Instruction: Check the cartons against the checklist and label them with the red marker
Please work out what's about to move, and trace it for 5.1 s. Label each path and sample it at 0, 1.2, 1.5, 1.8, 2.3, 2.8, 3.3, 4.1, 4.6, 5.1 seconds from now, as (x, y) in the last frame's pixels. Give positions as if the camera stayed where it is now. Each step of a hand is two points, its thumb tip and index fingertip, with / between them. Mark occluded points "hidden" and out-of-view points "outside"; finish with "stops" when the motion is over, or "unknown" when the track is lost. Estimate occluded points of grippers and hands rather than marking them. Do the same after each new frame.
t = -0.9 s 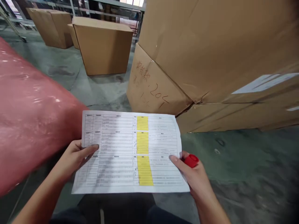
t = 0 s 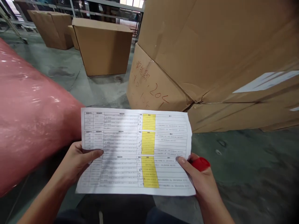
printed paper checklist: (135, 151) (135, 148) (131, 148) (130, 148) (129, 148) (128, 148) (127, 148) (122, 145) (124, 145) (130, 144)
red marker: (200, 165) (199, 163) (197, 162) (196, 162) (196, 162) (196, 162) (196, 160) (197, 160) (197, 160) (195, 159)
left hand: (106, 149)/(104, 144) (109, 148)/(106, 146) (106, 147)/(104, 144) (106, 148)/(103, 143) (106, 147)/(103, 142) (106, 147)/(103, 141) (106, 146)/(103, 137) (104, 144)/(100, 136) (102, 144)/(99, 138) (99, 140)/(100, 137)

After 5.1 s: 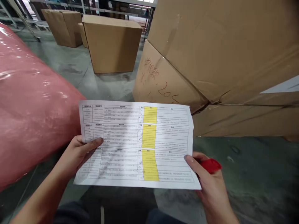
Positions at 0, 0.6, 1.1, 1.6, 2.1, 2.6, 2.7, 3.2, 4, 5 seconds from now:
printed paper checklist: (137, 144) (135, 146) (133, 143) (133, 142) (140, 141) (142, 142) (141, 141) (144, 139) (148, 139) (147, 138)
red marker: (210, 166) (215, 169) (215, 169) (216, 169) (217, 170) (216, 169) (216, 169) (221, 172) (224, 173) (223, 169)
left hand: (105, 137)/(106, 135) (110, 144)/(108, 140) (111, 146)/(106, 140) (111, 145)/(106, 141) (110, 143)/(108, 137) (110, 144)/(110, 136) (110, 145)/(110, 136) (112, 152)/(114, 144) (104, 148)/(109, 150) (116, 157)/(118, 149)
right hand: (186, 155)/(188, 158) (190, 156)/(190, 160) (191, 156)/(190, 160) (191, 156)/(191, 160) (189, 155)/(192, 158) (190, 155)/(193, 157) (190, 155)/(193, 157) (194, 155)/(196, 158) (195, 156)/(198, 158) (196, 154)/(196, 156)

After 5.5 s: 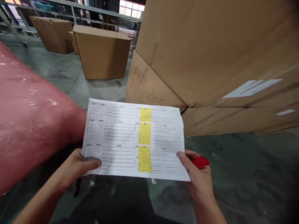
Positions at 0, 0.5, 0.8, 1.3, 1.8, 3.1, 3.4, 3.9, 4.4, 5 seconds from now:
printed paper checklist: (135, 139) (133, 143) (134, 146) (134, 146) (135, 147) (132, 147) stops
left hand: (105, 161)/(107, 153) (103, 158)/(106, 148) (100, 148)/(101, 142) (99, 146)/(101, 141) (101, 148)/(102, 141) (103, 147)/(101, 145) (104, 148)/(101, 147) (102, 148)/(101, 145) (103, 149)/(101, 144) (101, 147)/(98, 150)

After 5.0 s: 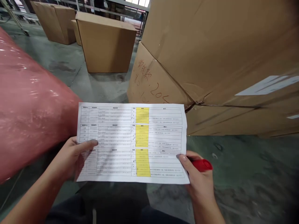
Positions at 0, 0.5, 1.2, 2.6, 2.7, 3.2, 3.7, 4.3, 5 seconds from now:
printed paper checklist: (132, 142) (134, 143) (133, 141) (131, 141) (131, 141) (133, 142) (134, 141) (126, 145) (118, 146)
red marker: (201, 166) (203, 166) (201, 165) (203, 167) (203, 166) (202, 166) (203, 166) (209, 167) (230, 175)
left hand: (101, 140)/(98, 143) (99, 145)/(99, 142) (103, 144)/(104, 137) (105, 144)/(102, 139) (104, 144)/(102, 138) (103, 142)/(102, 136) (102, 140)/(101, 136) (104, 141)/(101, 138) (99, 140)/(96, 141)
right hand: (178, 153)/(180, 155) (178, 153)/(181, 155) (178, 152)/(180, 154) (179, 154)/(180, 156) (180, 153)/(181, 156) (178, 153)/(180, 154) (179, 152)/(181, 154) (188, 152)/(184, 155) (211, 174)/(229, 169)

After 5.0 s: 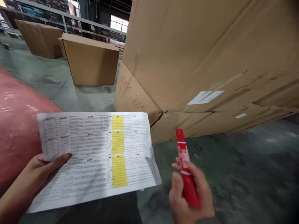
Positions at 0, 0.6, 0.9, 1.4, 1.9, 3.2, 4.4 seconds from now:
printed paper checklist: (97, 157) (97, 156) (97, 155) (99, 156) stops
red marker: (186, 169) (127, 185) (120, 185) (122, 184) stops
left hand: (75, 154)/(74, 155) (73, 151)/(74, 152) (74, 153)/(75, 152) (75, 153)/(76, 150) (74, 152)/(76, 149) (76, 149)/(80, 149) (77, 154)/(77, 151)
right hand: (174, 171)/(184, 164) (133, 197)/(125, 192) (126, 193)/(117, 191) (126, 189)/(119, 186) (126, 190)/(118, 187) (128, 187)/(119, 184) (128, 188)/(120, 183)

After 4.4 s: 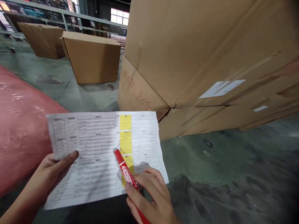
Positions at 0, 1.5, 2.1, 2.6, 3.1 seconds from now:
right hand: (135, 189)/(127, 185) (137, 189)/(128, 187) (140, 198)/(128, 194) (139, 198)/(128, 193) (138, 195)/(129, 192)

